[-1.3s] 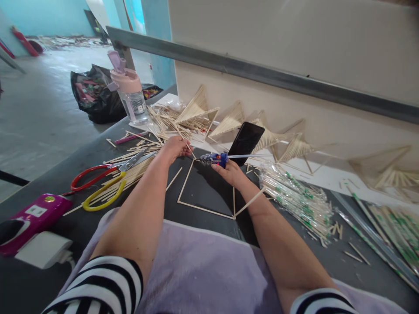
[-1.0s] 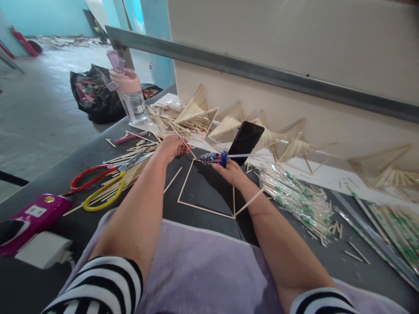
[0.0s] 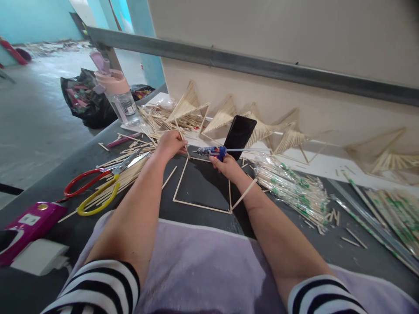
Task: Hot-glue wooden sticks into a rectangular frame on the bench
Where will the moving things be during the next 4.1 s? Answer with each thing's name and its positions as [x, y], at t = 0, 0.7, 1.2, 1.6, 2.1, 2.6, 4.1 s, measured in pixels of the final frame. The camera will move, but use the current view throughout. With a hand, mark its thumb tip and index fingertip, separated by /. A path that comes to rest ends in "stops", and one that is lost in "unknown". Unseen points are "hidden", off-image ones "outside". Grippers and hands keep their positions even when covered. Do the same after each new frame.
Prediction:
blue hot glue gun: [216, 153] [211, 156] stops
thin wooden stick: [182, 138] [184, 137] [184, 137] [183, 137] [190, 133] [187, 135] [187, 137]
left hand: [188, 142]/[186, 143] [191, 145]/[188, 144] [191, 144]/[188, 144] [189, 144]/[187, 143] [192, 150]/[191, 150] [190, 153]/[189, 153] [188, 154]/[189, 154]
right hand: [210, 157]/[212, 162] [207, 163]/[207, 160] [205, 164]/[207, 165] [207, 161]/[209, 160] [208, 159]/[210, 158] [207, 160]/[210, 159] [206, 163]/[208, 163]

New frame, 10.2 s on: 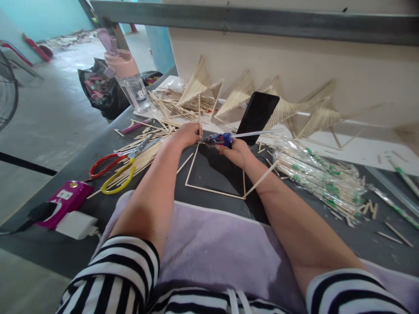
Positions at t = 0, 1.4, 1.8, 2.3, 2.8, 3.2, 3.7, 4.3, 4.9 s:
blue hot glue gun: [221, 140] [223, 138] [225, 136] [226, 136] [218, 144] [222, 142] [222, 141] [220, 143] [217, 149]

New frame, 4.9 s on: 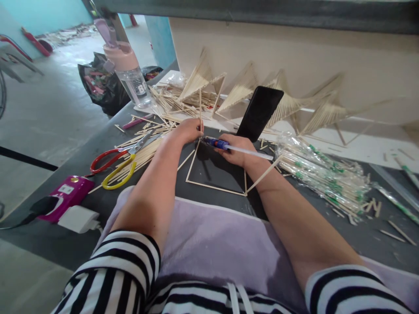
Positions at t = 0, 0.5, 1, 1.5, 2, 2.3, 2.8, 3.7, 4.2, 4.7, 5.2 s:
blue hot glue gun: [218, 145] [217, 144] [224, 139] [227, 130] [225, 130] [227, 131] [228, 131] [227, 131] [227, 131] [229, 130] [231, 127]
right hand: [216, 149]/[218, 145] [215, 149]/[218, 145] [220, 146]/[223, 141] [219, 136]/[222, 142] [216, 135]/[221, 142] [216, 136]/[222, 143] [219, 136]/[220, 140] [219, 137]/[221, 143] [219, 137]/[221, 143] [221, 135]/[223, 142] [223, 132]/[223, 140]

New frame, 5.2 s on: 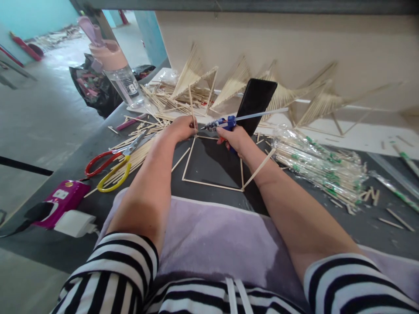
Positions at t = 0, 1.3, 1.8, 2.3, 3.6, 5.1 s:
blue hot glue gun: [225, 123] hidden [227, 121] [272, 88] [333, 209] [335, 203]

